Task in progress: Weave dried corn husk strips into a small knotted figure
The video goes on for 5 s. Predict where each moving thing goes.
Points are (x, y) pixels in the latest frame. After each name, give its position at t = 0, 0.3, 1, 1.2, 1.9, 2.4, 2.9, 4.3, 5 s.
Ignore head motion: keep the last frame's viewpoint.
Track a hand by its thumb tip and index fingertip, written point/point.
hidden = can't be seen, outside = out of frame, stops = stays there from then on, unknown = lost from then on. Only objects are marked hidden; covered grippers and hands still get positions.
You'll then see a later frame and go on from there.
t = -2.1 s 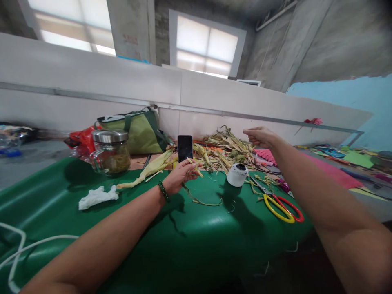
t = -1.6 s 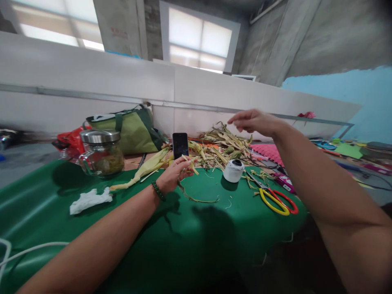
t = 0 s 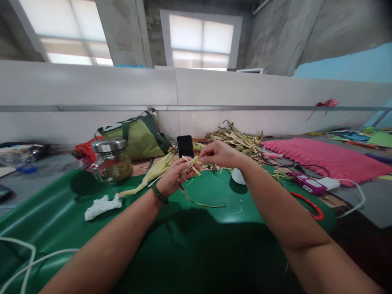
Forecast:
knotted corn husk figure: (192, 165) (196, 170) (194, 167) (190, 169) (198, 171) (195, 173) (189, 168) (190, 166) (192, 164)
left hand: (196, 162)/(194, 163) (202, 168)/(198, 169) (201, 165)/(197, 166) (197, 164)/(195, 164) (205, 171)/(201, 172) (199, 173)/(196, 176) (195, 163)/(193, 166) (194, 162)/(191, 165) (191, 167)/(196, 161)
right hand: (199, 161)/(200, 165) (201, 167)/(200, 170) (198, 163)/(201, 169) (197, 169)/(200, 176) (197, 161)/(198, 165) (196, 163)/(196, 168) (197, 162)/(196, 169) (193, 163)/(193, 168) (194, 159)/(192, 165)

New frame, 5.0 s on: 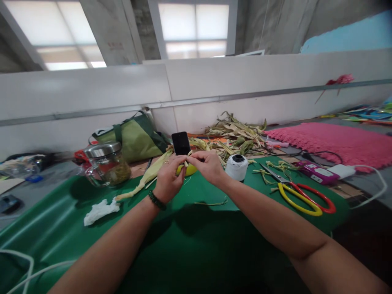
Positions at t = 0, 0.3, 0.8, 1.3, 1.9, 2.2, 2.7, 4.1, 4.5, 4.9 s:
knotted corn husk figure: (186, 163) (189, 160) (191, 165) (193, 172) (190, 190) (191, 190) (190, 189) (190, 177) stops
left hand: (184, 166)/(189, 159) (185, 169)/(193, 156) (189, 165)/(192, 158) (193, 166)/(194, 173) (193, 187)/(191, 187) (195, 185)/(193, 186) (195, 181)/(190, 180) (187, 172)/(187, 177) (185, 172)/(186, 177) (183, 172)/(186, 177)
right hand: (186, 158)/(186, 164) (190, 158)/(191, 162) (193, 164)/(194, 165) (195, 171)/(196, 171) (194, 182)/(202, 186) (193, 170)/(194, 173) (196, 179)/(198, 183) (193, 174)/(189, 175) (193, 169)/(190, 170) (190, 170)/(190, 171)

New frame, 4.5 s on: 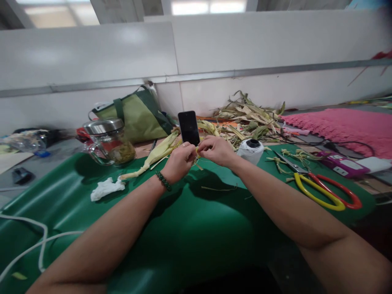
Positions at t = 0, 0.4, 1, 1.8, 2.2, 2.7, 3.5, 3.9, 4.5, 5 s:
knotted corn husk figure: (197, 159) (196, 160) (193, 166) (193, 167) (194, 167) (194, 167) (194, 163) (194, 166) (197, 170) (195, 174)
left hand: (192, 155)/(193, 160) (190, 155)/(192, 160) (187, 160)/(191, 162) (195, 155)/(190, 158) (194, 157)/(189, 158) (195, 156)/(191, 157) (192, 154)/(189, 156) (194, 156)/(191, 157) (201, 157)/(194, 159) (200, 155)/(193, 157)
right hand: (201, 152)/(197, 154) (197, 153)/(197, 155) (206, 164)/(202, 167) (202, 157)/(205, 160) (204, 158)/(205, 162) (197, 156)/(203, 159) (191, 150)/(196, 153) (198, 152)/(203, 152) (209, 156)/(199, 159) (198, 166)/(204, 170)

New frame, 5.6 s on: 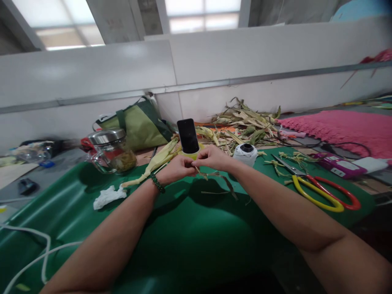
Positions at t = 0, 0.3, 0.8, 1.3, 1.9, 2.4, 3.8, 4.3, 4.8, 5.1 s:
left hand: (198, 173)/(199, 173) (196, 171)/(197, 173) (195, 162)/(195, 164) (197, 164)/(195, 166) (198, 158)/(193, 160) (196, 167)/(194, 164) (193, 164)/(194, 164) (193, 165)/(194, 168) (188, 179)/(190, 182) (202, 167)/(198, 170)
right hand: (193, 164)/(199, 167) (191, 155)/(195, 159) (197, 165)/(195, 162) (202, 163)/(199, 163) (196, 163)/(196, 167) (199, 166)/(203, 170) (199, 163)/(200, 168) (200, 163)/(200, 168) (207, 159)/(209, 163) (207, 157)/(206, 161)

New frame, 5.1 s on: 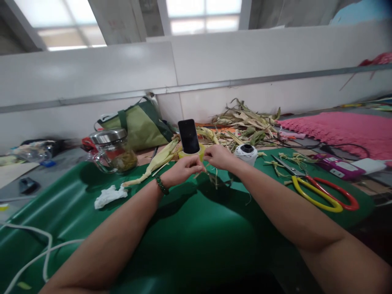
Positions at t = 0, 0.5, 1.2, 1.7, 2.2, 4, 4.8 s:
knotted corn husk figure: (204, 171) (192, 166) (190, 167) (195, 163) (196, 161) (204, 172) (203, 170)
scissors with red and yellow handles: (307, 183) (307, 183) (307, 183) (307, 183) (307, 183) outside (320, 260)
left hand: (203, 166)/(198, 170) (196, 160)/(193, 161) (199, 155)/(194, 159) (198, 160)/(194, 152) (196, 163)/(199, 157) (207, 170)/(198, 169) (206, 164)/(196, 165)
right hand: (207, 157)/(206, 161) (202, 161)/(197, 160) (193, 163)/(194, 165) (197, 154)/(197, 156) (196, 155)/(196, 158) (387, 244)/(358, 208) unknown

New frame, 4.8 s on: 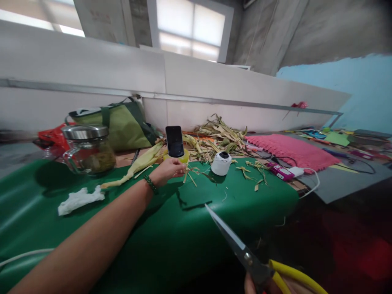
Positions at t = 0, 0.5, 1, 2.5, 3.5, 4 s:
knotted corn husk figure: (188, 172) (191, 175) (198, 177) (191, 181) (202, 179) (210, 174)
scissors with red and yellow handles: (272, 233) (241, 247) (222, 226) (282, 191) (262, 195) (241, 186)
left hand: (191, 167)/(182, 168) (196, 168)/(186, 170) (203, 171)/(193, 175) (188, 165)/(182, 169) (199, 177)/(201, 178) (206, 174)/(201, 155)

